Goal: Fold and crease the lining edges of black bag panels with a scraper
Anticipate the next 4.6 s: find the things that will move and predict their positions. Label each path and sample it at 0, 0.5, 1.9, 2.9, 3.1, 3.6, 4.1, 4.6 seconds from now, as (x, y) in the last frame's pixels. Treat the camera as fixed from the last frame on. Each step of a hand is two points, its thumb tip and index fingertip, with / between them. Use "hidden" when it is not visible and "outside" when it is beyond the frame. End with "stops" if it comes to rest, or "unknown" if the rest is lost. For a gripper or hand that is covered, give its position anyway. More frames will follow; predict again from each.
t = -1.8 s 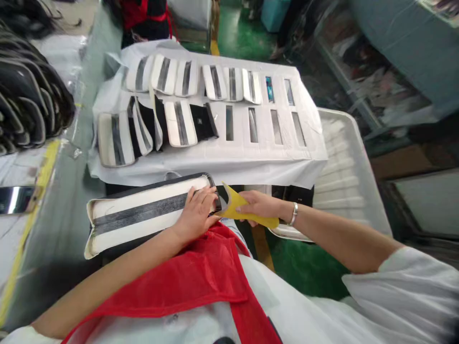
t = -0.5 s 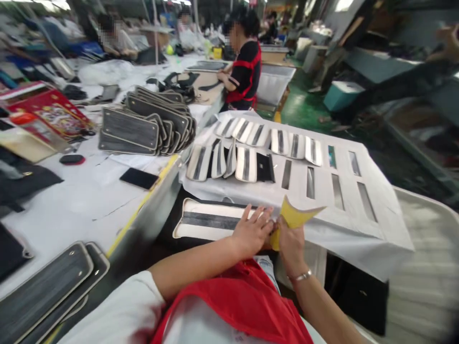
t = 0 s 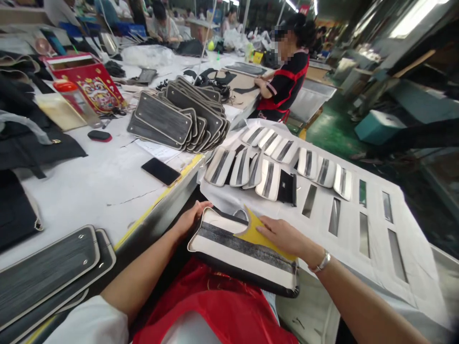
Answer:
yellow plastic scraper: (263, 234) (227, 195) (216, 198) (230, 211) (231, 211) (232, 213) (238, 218) (232, 283)
black bag with white striped lining: (245, 251) (243, 247) (246, 245) (243, 241) (241, 239) (237, 238) (241, 249) (238, 251)
left hand: (198, 199)/(210, 202) (195, 199)/(213, 206) (203, 211)/(211, 217) (209, 210)/(213, 208) (212, 210)/(216, 208) (204, 215)/(209, 208) (206, 214)/(210, 210) (185, 229)/(189, 236)
right hand: (258, 228)/(259, 232) (209, 192)/(219, 197) (198, 209)/(205, 208) (209, 207)/(217, 213) (210, 206)/(220, 213) (213, 208)/(223, 215) (218, 209)/(230, 216) (221, 263)/(220, 263)

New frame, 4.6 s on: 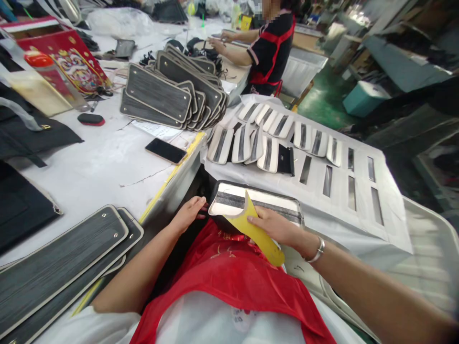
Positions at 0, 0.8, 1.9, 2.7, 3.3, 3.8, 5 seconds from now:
yellow plastic scraper: (257, 230) (236, 201) (261, 237) (200, 231) (206, 227) (212, 222) hidden
black bag with white striped lining: (256, 209) (256, 211) (260, 211) (258, 209) (261, 206) (264, 203) (259, 208)
left hand: (206, 196)/(209, 204) (217, 204)/(209, 211) (221, 197)/(210, 202) (214, 190)/(219, 182) (216, 184)/(221, 180) (221, 183)/(222, 181) (240, 195)/(244, 185)
right hand: (246, 216)/(243, 219) (230, 208)/(228, 201) (248, 230)/(243, 229) (199, 223)/(195, 226) (206, 217)/(200, 217) (210, 217)/(205, 218) unknown

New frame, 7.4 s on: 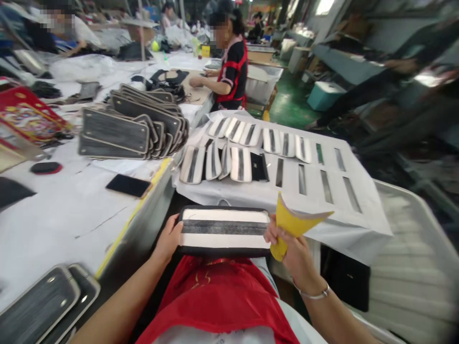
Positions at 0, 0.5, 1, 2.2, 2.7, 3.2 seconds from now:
yellow plastic scraper: (290, 225) (301, 212) (286, 199) (285, 191) (282, 191) (279, 192)
left hand: (179, 221)/(179, 215) (254, 233)/(257, 215) (262, 223)/(263, 212) (263, 222)/(264, 213) (266, 224)/(266, 218) (260, 221)/(262, 211)
right hand: (273, 226)/(270, 218) (299, 204)/(290, 203) (278, 194)/(275, 194) (278, 186)/(275, 188) unknown

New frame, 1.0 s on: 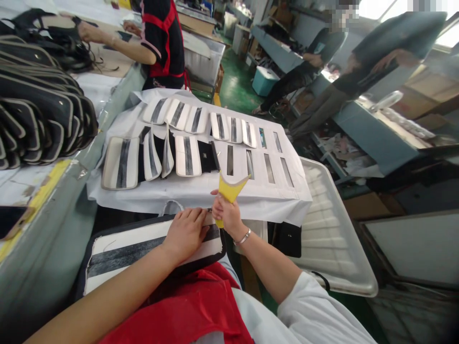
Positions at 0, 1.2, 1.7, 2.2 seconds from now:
yellow plastic scraper: (228, 195) (228, 185) (224, 187) (219, 188)
right hand: (219, 191)/(217, 191) (219, 181)/(218, 183) unknown

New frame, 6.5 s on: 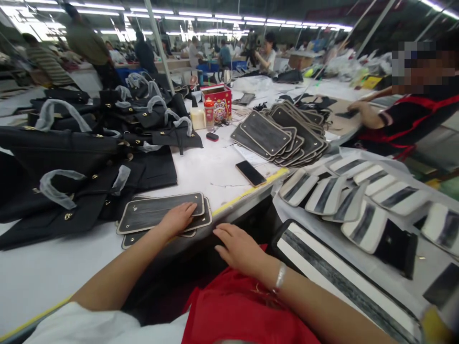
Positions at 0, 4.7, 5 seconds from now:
black base panel with metal studs: (161, 212) (319, 276) (337, 288)
left hand: (192, 217)/(196, 206) (323, 256)/(305, 246) (308, 241)/(294, 244)
right hand: (216, 247)/(212, 233) outside outside

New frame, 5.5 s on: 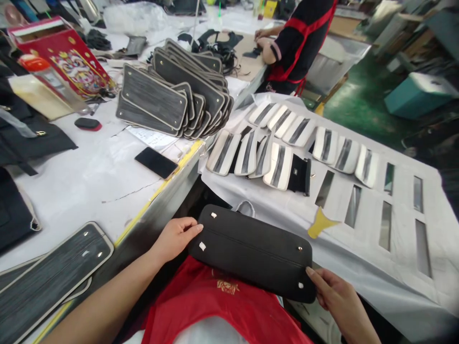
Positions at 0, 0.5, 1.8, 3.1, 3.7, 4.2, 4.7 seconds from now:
black base panel with metal studs: (252, 250) (250, 248) (248, 250) (253, 250) (249, 245) (263, 253) (270, 250)
left hand: (203, 225)/(195, 238) (202, 225)/(192, 236) (202, 229)/(190, 233) (211, 217)/(211, 202) (252, 220)/(256, 208) (311, 244)/(301, 240) (310, 242)/(304, 243)
right hand: (306, 265)/(310, 283) (302, 264)/(309, 283) (300, 265)/(311, 284) (305, 265)/(315, 284) (312, 267)/(317, 284) (315, 271)/(318, 286) (315, 270)/(319, 285)

